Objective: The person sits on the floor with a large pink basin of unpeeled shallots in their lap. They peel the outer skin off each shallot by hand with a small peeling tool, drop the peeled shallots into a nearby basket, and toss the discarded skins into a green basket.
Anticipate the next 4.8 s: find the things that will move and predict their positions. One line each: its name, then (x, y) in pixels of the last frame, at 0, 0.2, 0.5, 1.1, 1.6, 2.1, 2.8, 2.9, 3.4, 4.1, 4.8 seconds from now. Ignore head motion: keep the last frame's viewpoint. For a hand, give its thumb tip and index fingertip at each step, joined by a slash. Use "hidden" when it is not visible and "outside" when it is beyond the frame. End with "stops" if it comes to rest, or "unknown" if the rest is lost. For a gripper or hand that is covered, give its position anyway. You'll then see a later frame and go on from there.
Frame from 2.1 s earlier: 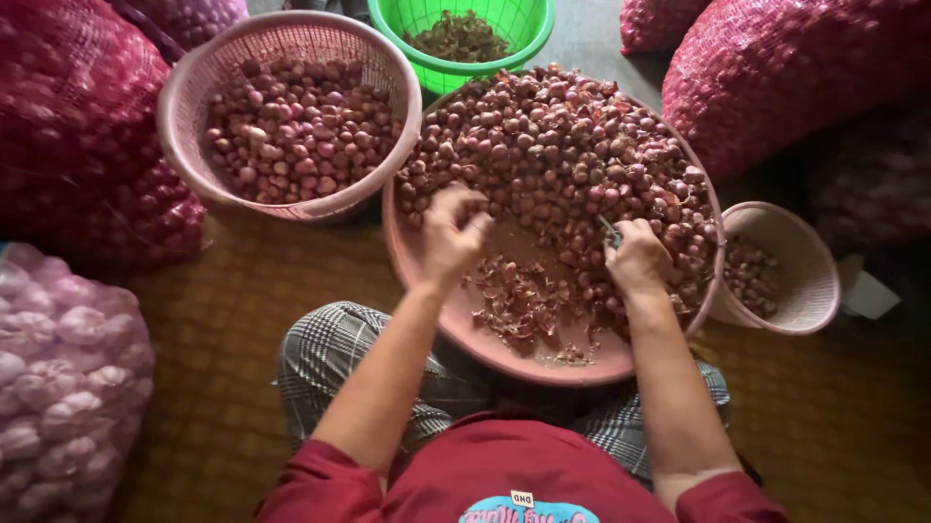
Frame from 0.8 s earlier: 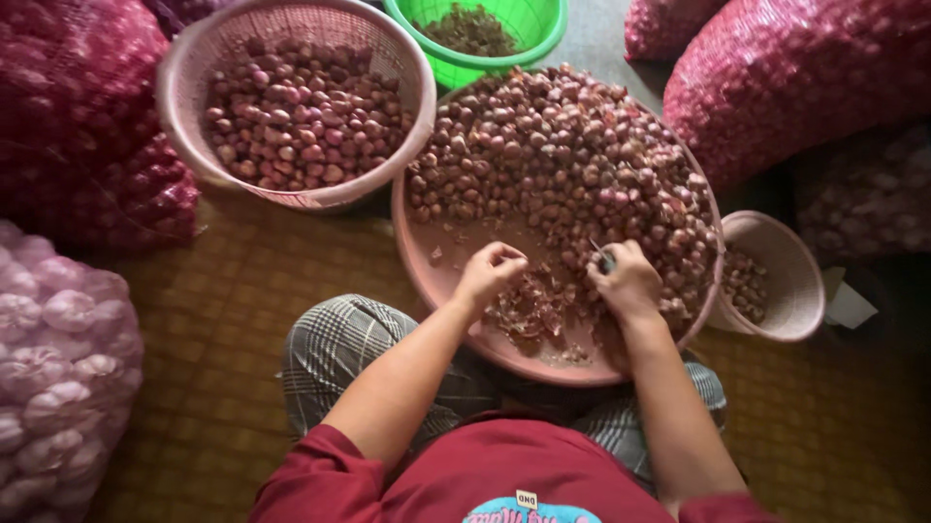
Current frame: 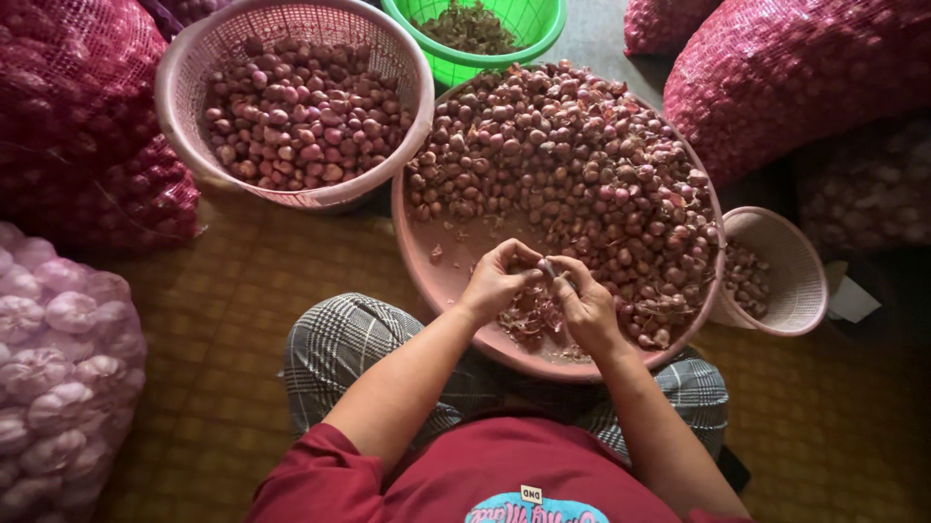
small teal-handled peeling knife: (551, 273) (552, 273) (552, 277) (556, 279) (620, 272) (593, 289) (554, 280) (553, 280) (554, 285) (562, 256) (558, 282)
small red shallot: hidden hidden hidden hidden hidden (589, 298) (539, 278) (537, 278) (544, 279) hidden hidden
left hand: (541, 271)/(539, 261) (541, 273)/(538, 264) (540, 278)/(537, 272) (547, 286)/(547, 277) (528, 263)/(536, 266) (528, 267)/(531, 273) (544, 278)/(543, 270) (544, 279)/(540, 272) (547, 289)/(544, 284) (516, 241)/(511, 223) (501, 275)/(503, 264)
right hand: (558, 280)/(552, 261) (558, 281)/(551, 265) (556, 282)/(550, 273) (565, 275)/(555, 269) (598, 269)/(601, 255) (578, 295)/(589, 285) (564, 285)/(559, 267) (561, 286)/(557, 271) (563, 280)/(554, 276) (558, 263)/(569, 249) (548, 284)/(551, 270)

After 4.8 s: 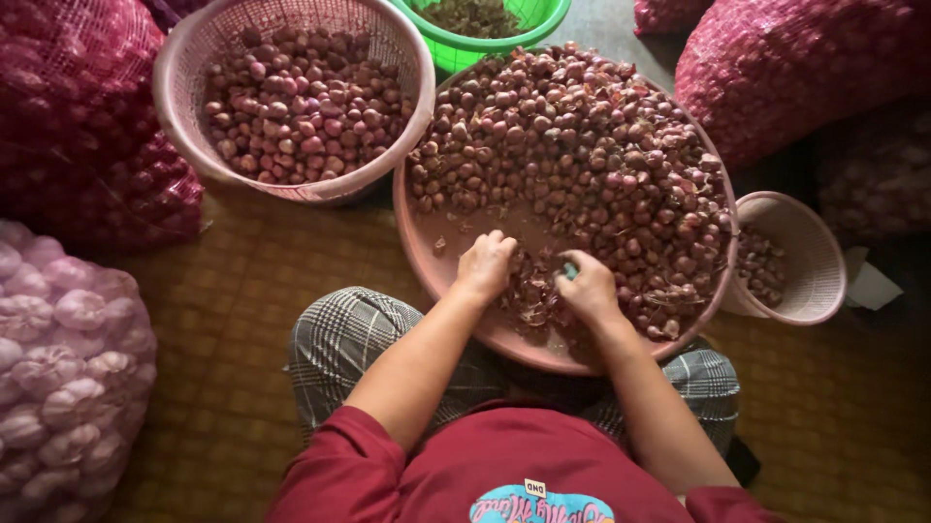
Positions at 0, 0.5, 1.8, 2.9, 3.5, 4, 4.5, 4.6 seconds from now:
small teal-handled peeling knife: (566, 269) (571, 256) (555, 259) (567, 251) (586, 243) (595, 246) (576, 247) (575, 249)
small red shallot: (511, 254) (537, 252) (541, 248) (546, 242) (565, 242) (557, 250) (543, 245) (542, 248)
left hand: (508, 262)/(510, 252) (537, 253)/(535, 244) (532, 241)/(536, 240) (551, 248)/(549, 233) (565, 261)/(562, 239) (554, 261)/(553, 239) (540, 251)/(540, 237) (538, 247)/(540, 235)
right hand: (556, 271)/(559, 257) (551, 260)/(549, 255) (551, 257)/(550, 245) (568, 251)/(553, 239) (579, 243)/(573, 238) (575, 246)/(571, 245) (556, 248)/(555, 250) (556, 247)/(553, 249)

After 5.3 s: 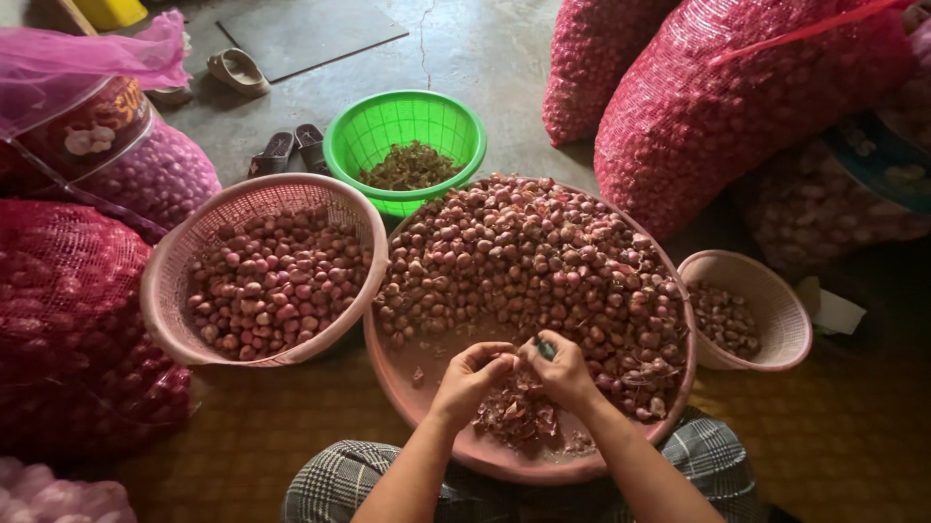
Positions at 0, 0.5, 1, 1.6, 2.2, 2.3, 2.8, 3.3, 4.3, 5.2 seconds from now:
small teal-handled peeling knife: (541, 346) (537, 354) (548, 355) (541, 363) (541, 365) (541, 364) (555, 368) (570, 360) (528, 366) (550, 366)
small red shallot: (516, 357) (513, 360) (515, 359) (507, 356) (511, 364) (513, 364) (492, 369) hidden hidden hidden
small red shallot: hidden hidden hidden hidden hidden hidden hidden (539, 367) (515, 362) (528, 364)
left hand: (504, 359)/(509, 347) (510, 365)/(508, 351) (513, 367)/(511, 342) (507, 358)/(507, 346) (509, 359)/(516, 352) (508, 359)/(517, 352) (491, 357)/(494, 358) (526, 368)/(530, 357) (516, 359)/(514, 355) (519, 366)/(519, 357)
right hand: (527, 346)/(525, 352) (521, 353)/(528, 362) (531, 358)/(530, 356) (523, 370)/(524, 369) (525, 368)/(527, 364) (526, 366)/(529, 363) (554, 365)/(550, 349) (553, 362)/(558, 357) (530, 370)/(525, 352) (533, 370)/(534, 356)

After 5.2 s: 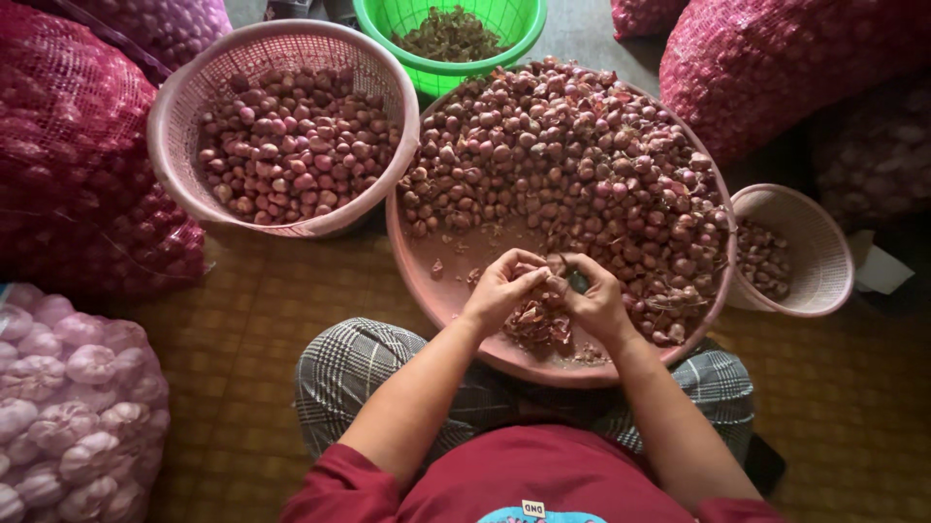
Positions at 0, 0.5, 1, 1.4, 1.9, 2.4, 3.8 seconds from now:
small teal-handled peeling knife: (573, 278) (568, 268) (574, 274) (570, 283) (574, 270) (537, 248) (482, 232)
small red shallot: (550, 272) (536, 272) (545, 278) (547, 278) (532, 275) (442, 217) hidden
left hand: (540, 272)/(541, 264) (533, 269)/(533, 266) (548, 291)/(545, 269) (542, 280)/(548, 278) (532, 271)/(535, 280) (450, 210)/(448, 225) (360, 312)/(345, 294)
right hand: (555, 278)/(558, 265) (553, 280)/(549, 269) (549, 272)/(550, 272) (545, 282)/(549, 279) (551, 274)/(554, 262) (539, 265)/(542, 236) (481, 243)/(479, 218)

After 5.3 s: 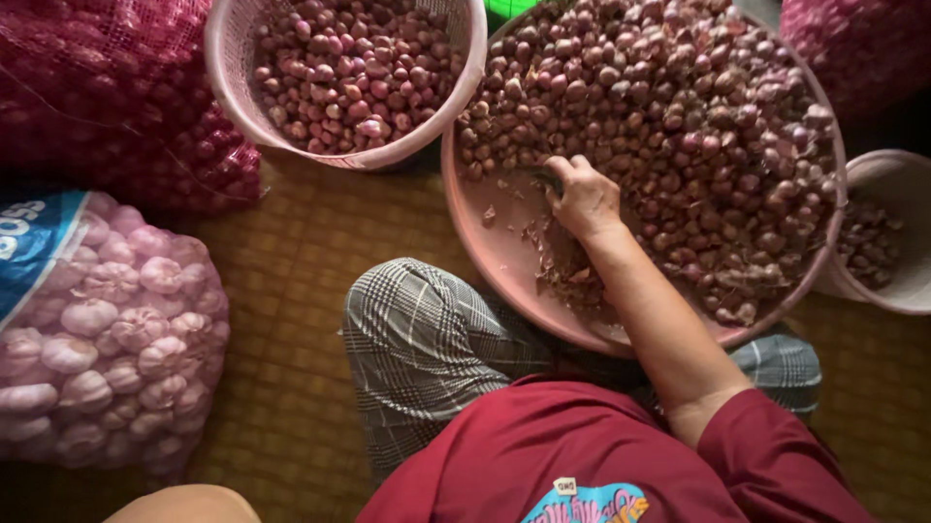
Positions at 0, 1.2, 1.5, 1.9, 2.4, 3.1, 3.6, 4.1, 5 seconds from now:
small teal-handled peeling knife: (547, 179) (610, 190) (603, 187) (598, 188) (598, 192) hidden hidden (595, 206) (607, 207)
left hand: (479, 262)/(470, 232) (568, 178)/(570, 170) (558, 190)/(562, 178) (562, 193)/(565, 176) (560, 192)/(561, 178) (563, 190)/(565, 177) (562, 190)/(570, 183) (573, 211)/(573, 189) (566, 196)/(564, 183)
right hand: (548, 191)/(547, 165) (571, 192)/(580, 181) (572, 196)/(574, 183) (574, 196)/(573, 188) (575, 195)/(569, 189) (588, 191)/(572, 177) (579, 196)/(567, 191) (580, 198)/(579, 200) (608, 204)/(595, 188)

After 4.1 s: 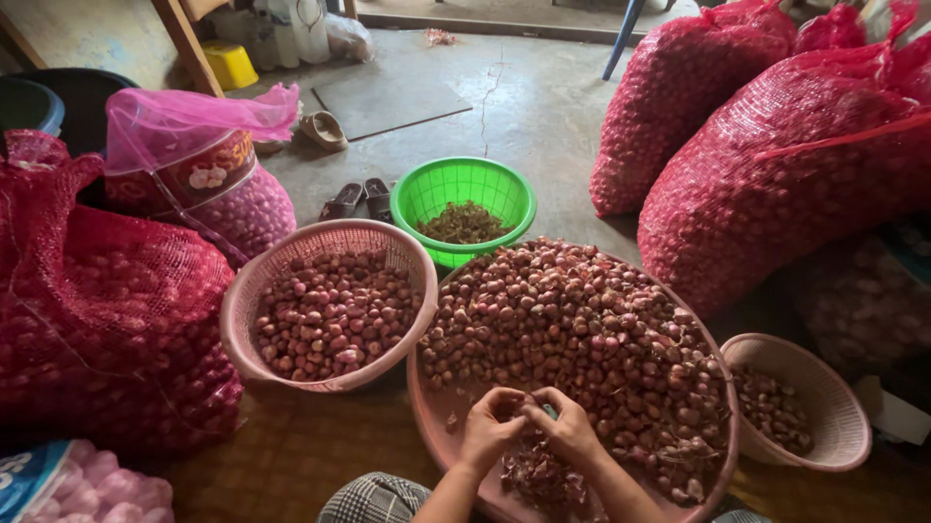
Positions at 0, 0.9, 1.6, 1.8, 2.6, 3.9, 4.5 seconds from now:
small teal-handled peeling knife: (545, 410) (553, 410) (563, 416) (563, 416) (557, 428) (554, 428) (611, 462)
small red shallot: (524, 407) (528, 404) (535, 411) (535, 414) (536, 413) (529, 425) hidden
left hand: (527, 417)/(523, 397) (518, 404)/(514, 392) (533, 419)/(522, 393) (537, 423)/(526, 396) (530, 422)/(528, 395) (501, 396)/(536, 403) (560, 472)/(567, 460)
right hand: (531, 404)/(531, 406) (553, 407)/(540, 394) (550, 413)/(546, 417) (547, 413)/(548, 420) (558, 415)/(540, 404) (539, 434)/(538, 416) (611, 467)/(598, 444)

